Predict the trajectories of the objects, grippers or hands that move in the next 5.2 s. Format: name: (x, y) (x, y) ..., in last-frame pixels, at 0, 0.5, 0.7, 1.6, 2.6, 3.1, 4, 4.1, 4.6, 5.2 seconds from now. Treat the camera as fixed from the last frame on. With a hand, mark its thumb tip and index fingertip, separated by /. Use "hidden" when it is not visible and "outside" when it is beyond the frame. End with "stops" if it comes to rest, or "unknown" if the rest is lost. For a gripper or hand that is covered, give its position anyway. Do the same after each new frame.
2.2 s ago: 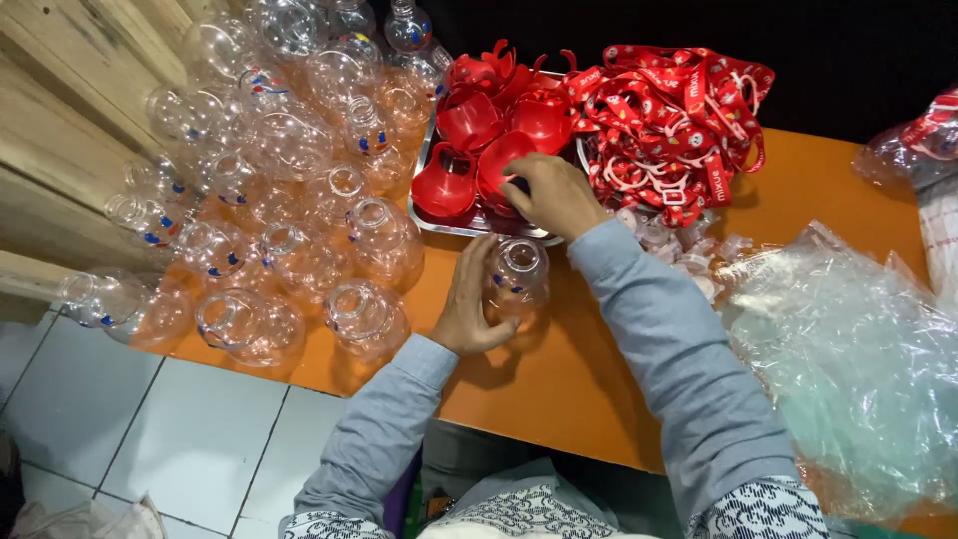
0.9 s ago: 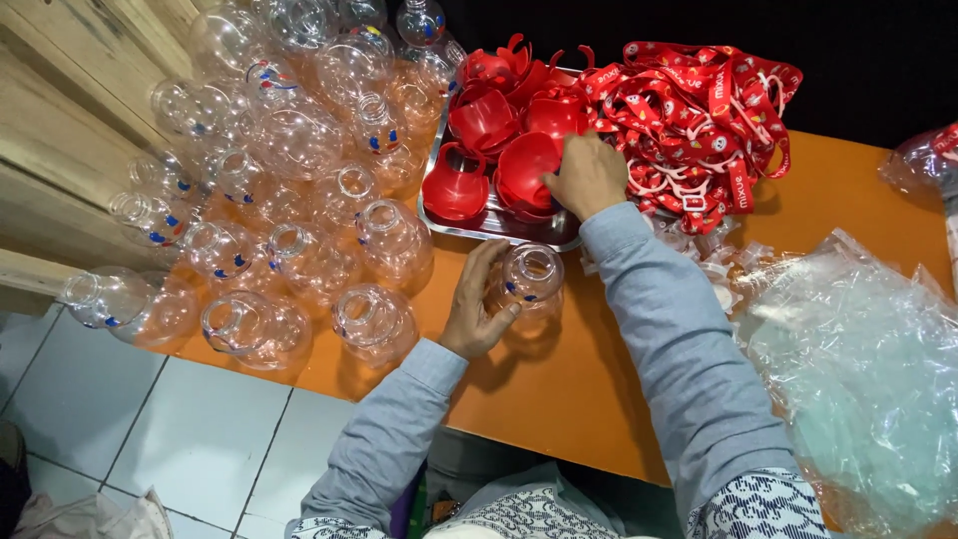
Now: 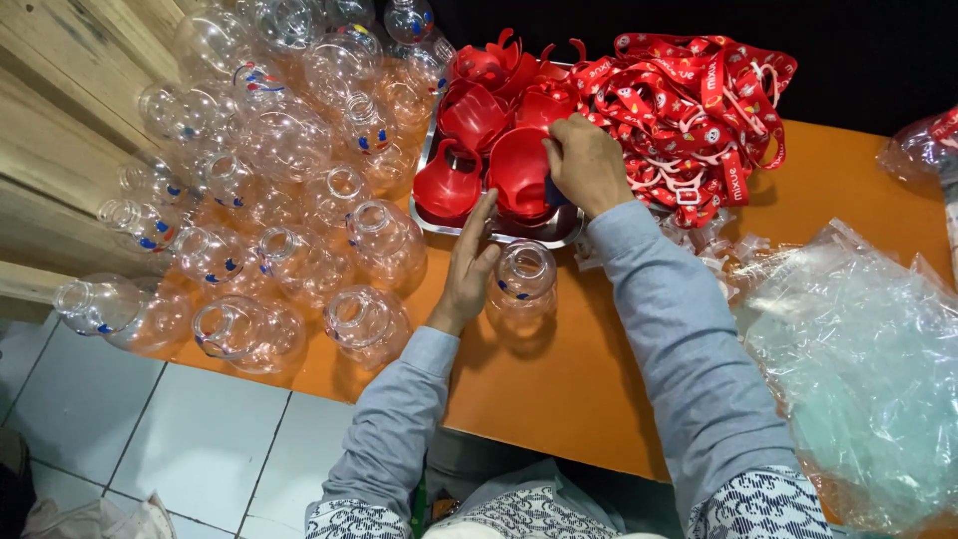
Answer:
red plastic cape-shaped shell: (522, 169) (615, 226) (647, 282) (624, 290) (610, 284) (633, 281) (622, 284) (623, 282) (625, 283) (643, 290)
dark blue cloth: (554, 192) (644, 260) (676, 310) (619, 300) (627, 270) (627, 310) (637, 281) (631, 292) (635, 304) (623, 331)
left hand: (495, 249)/(495, 190) (569, 336)/(560, 288) (607, 355)/(608, 305) (596, 256)/(617, 264) (607, 250)/(627, 260) (604, 253)/(622, 261) (607, 252)/(630, 256) (607, 255)/(624, 256) (606, 261)/(621, 263) (618, 254)/(639, 270)
right hand: (545, 143)/(553, 146) (635, 215)/(633, 224) (660, 259)/(656, 266) (614, 315)/(600, 289) (626, 282)/(632, 269) (616, 324)/(607, 316) (644, 279)/(651, 274) (645, 289)/(643, 291) (636, 314)/(637, 300) (625, 332)/(612, 324)

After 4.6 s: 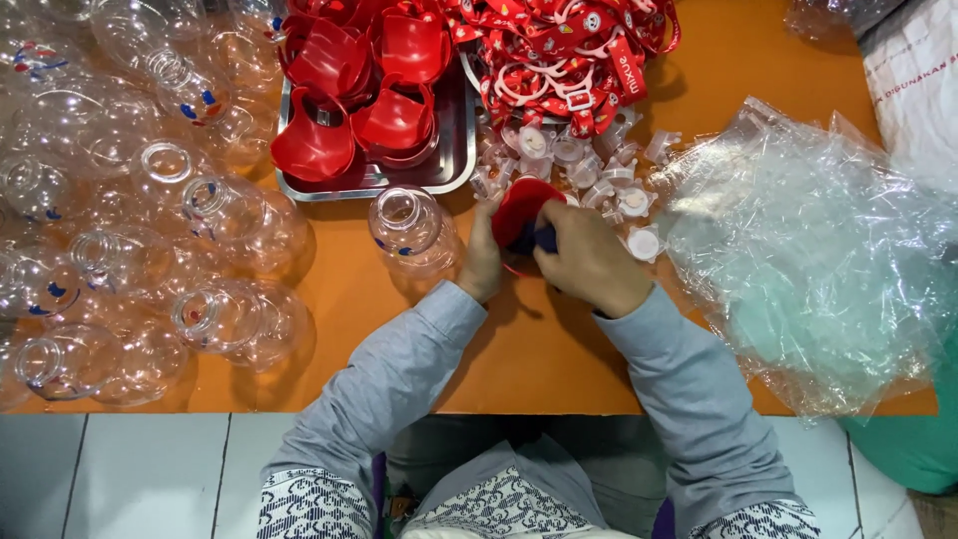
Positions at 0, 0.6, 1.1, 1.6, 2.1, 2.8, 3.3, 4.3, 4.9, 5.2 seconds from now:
red plastic cape-shaped shell: (525, 219) (534, 221) (531, 244) (539, 229) (538, 223) (526, 237) (535, 221) (528, 236) (529, 220) (532, 223)
dark blue cloth: (536, 238) (515, 270) (538, 207) (525, 241) (524, 225) (527, 213) (520, 236) (528, 222) (522, 263) (539, 268)
left hand: (503, 199)/(522, 198) (508, 188)/(534, 201) (519, 190)/(545, 203) (522, 187)/(550, 199) (516, 188)/(546, 181) (514, 183)/(542, 190) (509, 190)/(538, 180) (515, 182)/(543, 191) stops
right hand: (538, 249)/(538, 234) (518, 270)/(501, 265) (553, 209)/(548, 189) (521, 262)/(508, 238) (530, 242)/(531, 222) (527, 229)/(525, 214) (519, 250)/(508, 235) (540, 217)/(536, 205) (542, 269)/(530, 264) (540, 292)/(521, 275)

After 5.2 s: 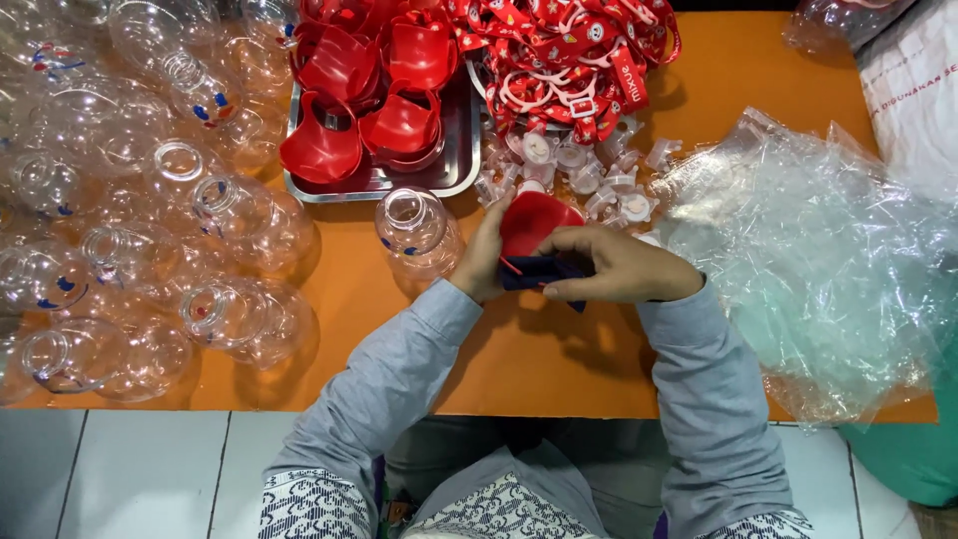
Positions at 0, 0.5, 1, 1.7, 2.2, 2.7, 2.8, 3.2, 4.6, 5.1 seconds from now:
red plastic cape-shaped shell: (537, 229) (552, 237) (543, 210) (524, 199) (529, 197) (533, 195) (535, 186) (540, 192) (572, 220) (563, 228)
dark blue cloth: (545, 273) (594, 216) (569, 176) (520, 188) (529, 193) (554, 178) (520, 210) (572, 170) (593, 169) (548, 191)
left hand: (518, 187)/(541, 199) (522, 202)/(556, 205) (529, 197)/(545, 189) (504, 188)/(525, 189) (494, 181)/(534, 179) (486, 189)/(537, 168) (483, 187)/(515, 175) (521, 196)/(532, 170) (542, 229)/(562, 201) (553, 235)/(575, 222)
right hand: (545, 297)/(526, 279) (581, 218)/(570, 196) (580, 201)/(570, 160) (516, 225)/(514, 176) (531, 221)/(525, 170) (559, 208)/(552, 156) (528, 230)/(508, 187) (574, 205)/(574, 149) (614, 184)/(593, 151) (561, 219)/(539, 177)

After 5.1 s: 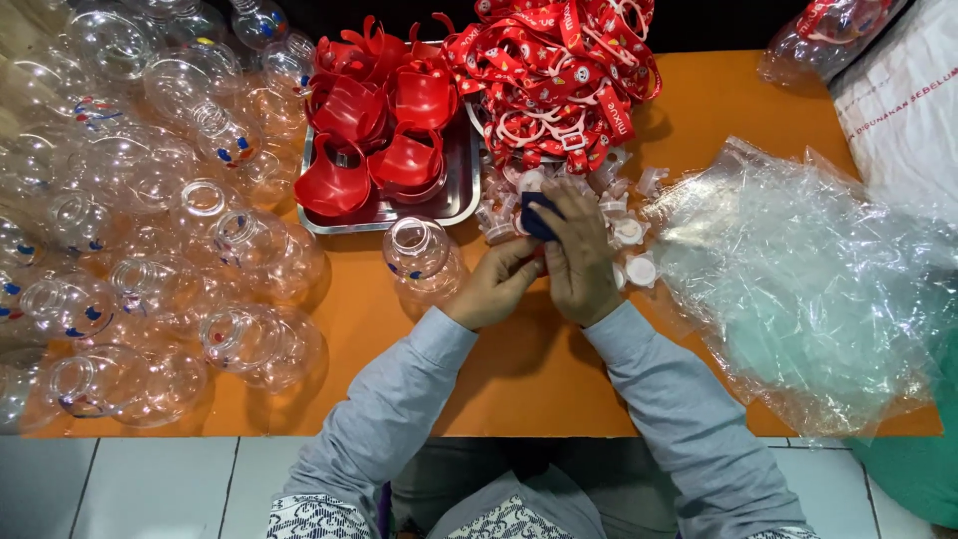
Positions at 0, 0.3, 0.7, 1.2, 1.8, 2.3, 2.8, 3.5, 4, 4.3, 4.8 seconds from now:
red plastic cape-shaped shell: (556, 250) (551, 255) (540, 234) (556, 242) (560, 252) (554, 239) (524, 242) (539, 215) (540, 211) (548, 243) (565, 269)
dark blue cloth: (539, 216) (547, 209) (553, 198) (580, 190) (558, 198) (576, 187) (524, 217) (532, 252) (530, 241) (569, 216) (564, 233)
left hand: (547, 257)/(567, 245) (551, 261)/(573, 254) (526, 238)/(538, 213) (535, 249)/(549, 225) (555, 268)/(578, 253) (532, 247)/(546, 223) (512, 232)/(531, 219) (508, 221)/(524, 213) (508, 220)/(519, 214) (533, 240)/(548, 223) (563, 277)/(586, 268)
right hand: (552, 241)/(531, 203) (562, 231)/(540, 198) (566, 228)/(549, 182) (603, 213)/(583, 180) (582, 217)/(553, 187) (598, 212)/(562, 186) (527, 246)/(515, 202) (549, 276)/(520, 245) (530, 268)/(513, 231) (580, 251)/(567, 202) (568, 251)/(558, 211)

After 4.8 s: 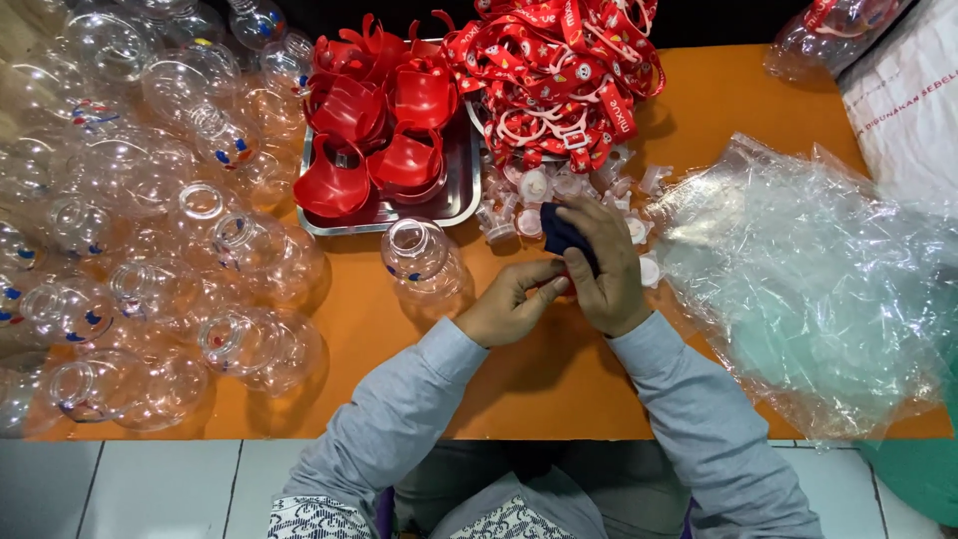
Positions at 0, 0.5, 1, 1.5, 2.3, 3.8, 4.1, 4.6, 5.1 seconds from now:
red plastic cape-shaped shell: (566, 269) (554, 224) (562, 252) (559, 268) (539, 223) (534, 237) (547, 238) (559, 266) (554, 257)
dark blue cloth: (564, 234) (541, 243) (594, 205) (558, 230) (535, 236) (547, 245) (534, 256) (579, 216) (610, 214)
left hand: (564, 278)/(587, 268) (537, 246)/(552, 246) (531, 239)/(553, 228) (561, 262)/(584, 257) (511, 224)/(538, 226) (509, 233)/(519, 222) (515, 241)/(521, 250) (542, 258)/(528, 285) (521, 235)/(518, 252)
right hand: (568, 252)/(558, 211) (541, 266)/(531, 226) (615, 229)/(590, 195) (572, 256)/(552, 218) (528, 265)/(520, 220) (543, 271)/(532, 227) (535, 280)/(513, 245) (602, 228)/(566, 201) (630, 234)/(614, 198)

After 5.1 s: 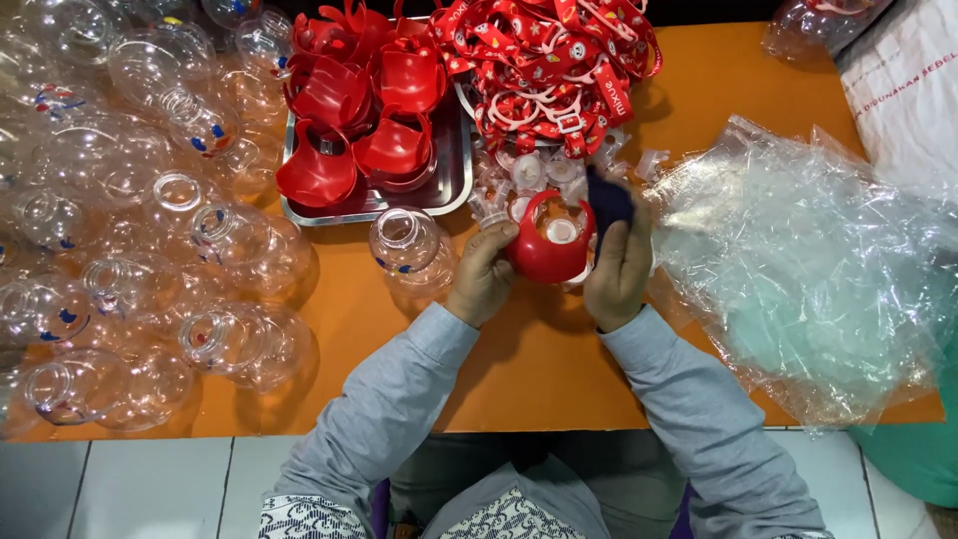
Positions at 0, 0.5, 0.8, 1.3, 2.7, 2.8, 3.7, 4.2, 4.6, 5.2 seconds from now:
red plastic cape-shaped shell: (549, 249) (530, 219) (526, 234) (535, 216) (541, 230) (536, 236) (559, 244) (533, 217) (541, 212) (534, 225)
dark blue cloth: (608, 205) (522, 231) (541, 222) (527, 253) (570, 208) (553, 223) (599, 197) (532, 228) (521, 238) (558, 206)
left hand: (515, 226)/(512, 244) (499, 198)/(516, 219) (494, 216)/(533, 217) (498, 219)/(517, 210) (510, 220)/(527, 209) (519, 230)/(536, 220) (529, 235)/(549, 225) (485, 205)/(534, 209) (459, 211)/(518, 216) (510, 218)/(523, 205)
right hand: (629, 225)/(612, 188) (519, 260)/(507, 217) (526, 250)/(534, 197) (528, 278)/(498, 248) (575, 245)/(566, 191) (552, 257)/(541, 203) (619, 225)/(614, 169) (521, 265)/(517, 210) (510, 266)/(499, 225) (564, 236)/(549, 187)

